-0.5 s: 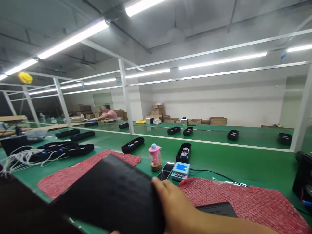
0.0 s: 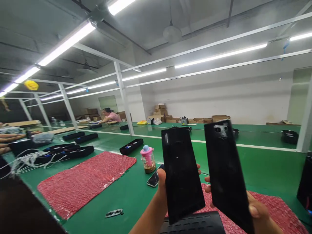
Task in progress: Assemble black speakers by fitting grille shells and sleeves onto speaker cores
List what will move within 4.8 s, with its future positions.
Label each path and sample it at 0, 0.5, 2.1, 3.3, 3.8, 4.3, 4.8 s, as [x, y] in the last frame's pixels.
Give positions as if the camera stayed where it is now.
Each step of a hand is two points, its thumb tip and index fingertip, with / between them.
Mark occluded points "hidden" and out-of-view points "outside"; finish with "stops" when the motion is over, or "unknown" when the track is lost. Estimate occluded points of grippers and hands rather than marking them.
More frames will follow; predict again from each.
black speaker with grille: [193, 225] [193, 225] [193, 225] [196, 228] [186, 216] [186, 213] [189, 214]
black grille shell: [228, 174] [222, 173] [218, 173] hidden [265, 210] stops
black grille shell: [182, 173] [187, 178] [190, 177] hidden hidden hidden hidden
left hand: [159, 171]/[194, 166] [170, 181]/[203, 178] [176, 174]/[198, 175] outside/[188, 208] outside/[191, 198] [174, 228]/[189, 196] [174, 233]/[188, 197]
right hand: [255, 215]/[213, 184] [246, 191]/[206, 187] [229, 188]/[208, 186] unknown

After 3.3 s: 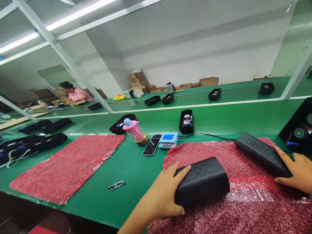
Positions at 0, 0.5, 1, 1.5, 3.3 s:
black speaker with grille: [200, 183] [188, 176] [187, 173] [191, 174] [194, 166]
black speaker core: [186, 121] [186, 121] [186, 121] [186, 121] [203, 117]
left hand: [182, 217]/[188, 168] [178, 194]/[190, 158] [178, 188]/[187, 157] [179, 191]/[186, 159] [187, 194]/[192, 163]

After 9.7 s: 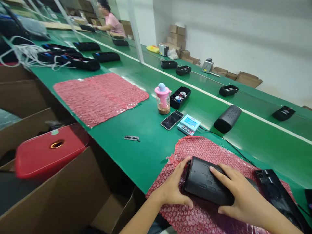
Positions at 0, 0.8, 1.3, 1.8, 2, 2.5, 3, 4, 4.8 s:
black grille shell: [214, 182] [214, 183] [218, 183] [223, 171] [222, 166] stops
black speaker core: [207, 194] [208, 196] [212, 195] [223, 181] [221, 174] [221, 170] stops
left hand: [192, 212]/[186, 158] [194, 207]/[190, 160] [195, 202]/[188, 159] [214, 185]/[216, 164] [209, 177]/[215, 162] [211, 175]/[214, 166] stops
right hand: [222, 213]/[211, 170] [221, 210]/[208, 174] [219, 206]/[206, 171] [221, 187]/[206, 155] [221, 172]/[205, 150] [221, 166]/[208, 150] stops

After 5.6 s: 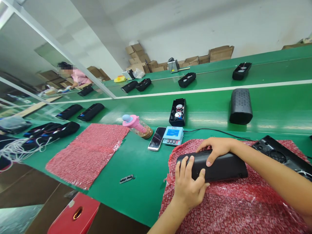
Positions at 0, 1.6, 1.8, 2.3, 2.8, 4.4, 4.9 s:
black grille shell: [213, 163] [179, 176] [174, 175] [166, 174] [162, 178] [163, 176] [171, 173]
black speaker core: [214, 172] [183, 180] [179, 181] [172, 179] [168, 181] [166, 179] [173, 179]
black speaker core: [178, 112] [184, 114] [189, 113] [195, 109] [219, 120] [229, 183] [224, 184]
left hand: [207, 181]/[205, 172] [170, 194]/[169, 171] [170, 209]/[164, 168] [164, 195]/[161, 160] [160, 186]/[164, 159] [160, 180]/[167, 157] unknown
right hand: [208, 169]/[195, 154] [192, 115]/[189, 111] [191, 115]/[192, 112] [191, 111]/[194, 109] [213, 122]/[226, 118] [232, 219]/[240, 197] [224, 225]/[237, 202]

